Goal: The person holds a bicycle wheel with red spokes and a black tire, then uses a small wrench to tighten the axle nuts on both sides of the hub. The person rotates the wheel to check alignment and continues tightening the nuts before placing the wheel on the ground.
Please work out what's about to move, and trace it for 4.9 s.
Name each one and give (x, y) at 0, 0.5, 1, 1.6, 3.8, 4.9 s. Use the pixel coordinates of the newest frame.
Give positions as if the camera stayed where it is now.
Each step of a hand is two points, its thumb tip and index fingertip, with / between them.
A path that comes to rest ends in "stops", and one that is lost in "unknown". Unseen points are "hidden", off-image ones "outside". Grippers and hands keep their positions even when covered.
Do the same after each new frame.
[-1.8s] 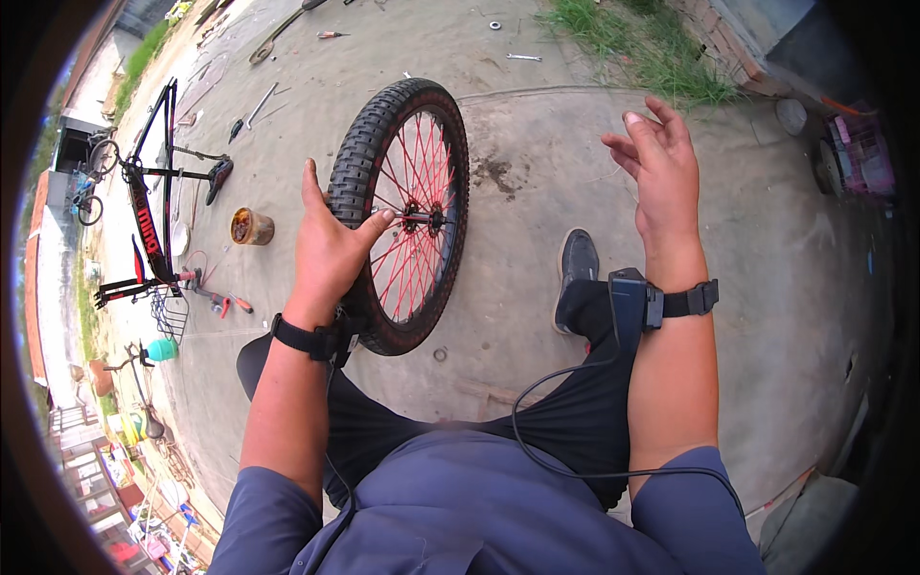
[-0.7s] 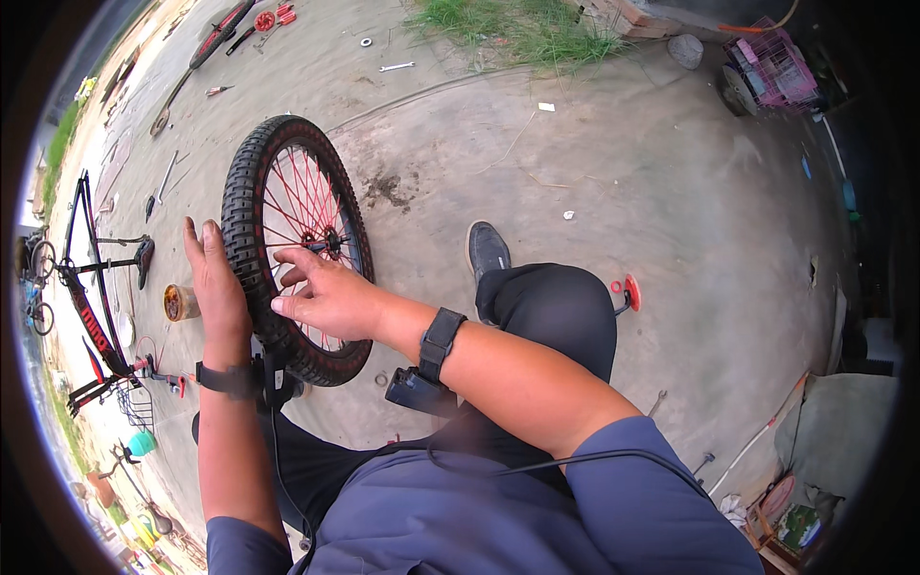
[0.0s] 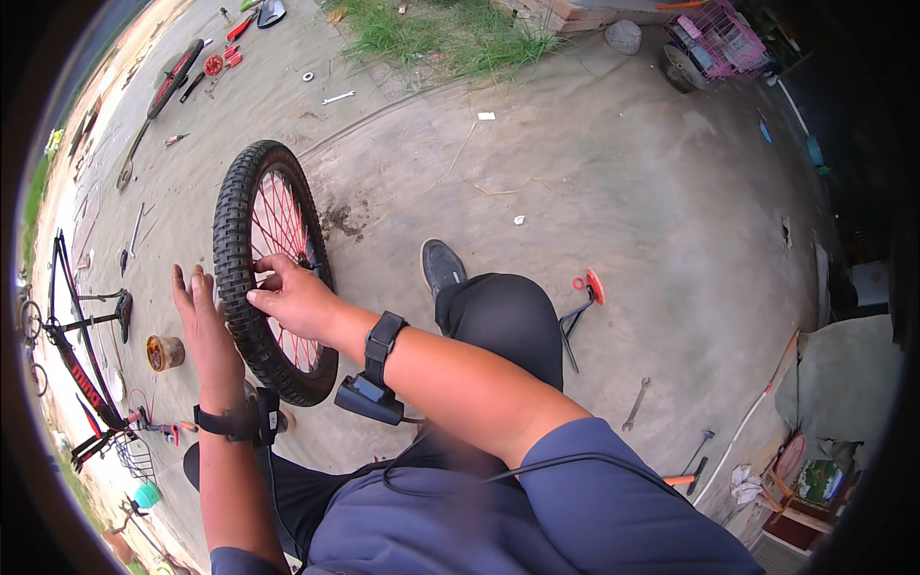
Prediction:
bicycle wheel with red spokes and black tire: (277, 269) (290, 245) (289, 206) (258, 175) hidden (271, 74)
left hand: (191, 281)/(179, 269) (275, 334)/(217, 309) (247, 236)/(206, 191) (213, 177)/(189, 161) unknown
right hand: (253, 293)/(256, 272) (262, 252)/(271, 243) (279, 217)/(289, 193) (280, 298)/(286, 281) (297, 295)/(309, 294) (461, 144)/(463, 153)

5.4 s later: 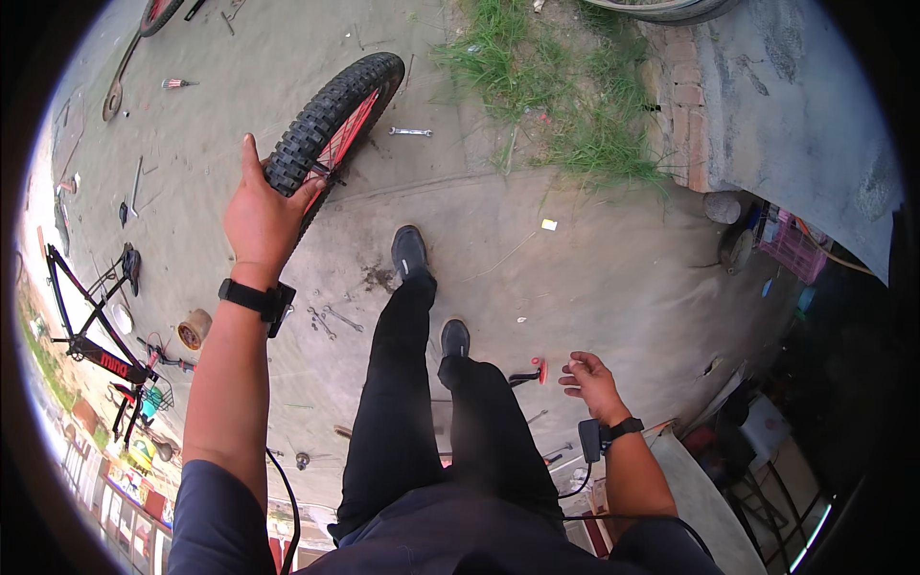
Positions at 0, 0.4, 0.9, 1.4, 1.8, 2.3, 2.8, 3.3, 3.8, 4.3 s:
bicycle wheel with red spokes and black tire: (325, 155) (313, 138) (316, 126) (303, 132) (295, 139) (295, 223) (343, 328) (367, 364) (357, 326) (284, 257)
left hand: (318, 181)/(244, 138) (300, 157)/(231, 117) (299, 156)/(228, 120) (291, 153)/(218, 125) (300, 194)/(223, 171) (323, 307)/(249, 303) (374, 399)/(312, 398) (403, 428)/(344, 429) (400, 410)/(329, 403) (345, 336)/(257, 289)
right hand: (571, 361)/(570, 355) (603, 316)/(601, 310) (642, 249)/(636, 247) (642, 225)/(637, 224) (625, 228)/(621, 225) (626, 228)/(623, 224) (616, 218)/(613, 216) (612, 221)/(610, 218) (489, 257)/(466, 189) (363, 257)/(269, 239)

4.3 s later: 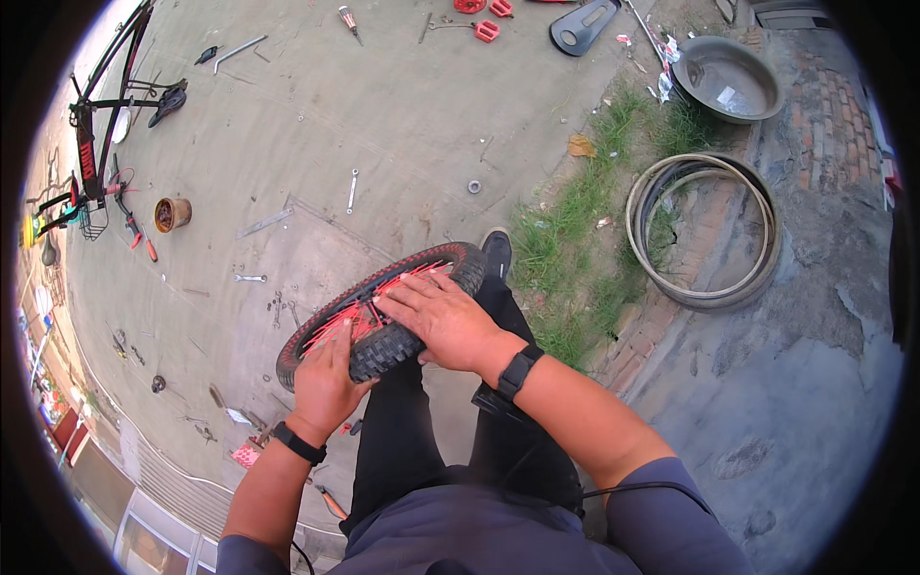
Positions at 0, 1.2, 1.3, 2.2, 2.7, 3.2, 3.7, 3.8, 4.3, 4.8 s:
bicycle wheel with red spokes and black tire: (377, 313) (579, 95) (582, 90) (576, 27) (600, 44) (612, 84) (613, 111) (609, 117) (604, 126) (601, 104)
left hand: (371, 383)/(346, 319) (494, 142)/(468, 68) (484, 140)/(455, 67) (388, 156)/(347, 103) (429, 149)/(386, 98) (419, 128)/(385, 77) (408, 109)/(384, 59) (397, 108)/(376, 59) (377, 102)/(365, 54) (402, 124)/(365, 83)
right hand: (428, 355)/(383, 300) (604, 124)/(596, 87) (608, 118)/(601, 82) (615, 45)/(627, 39) (651, 63)/(655, 65) (671, 131)/(674, 139) (668, 168)/(666, 175) (666, 173)/(663, 180) (658, 170)/(659, 182) (645, 174)/(654, 182)

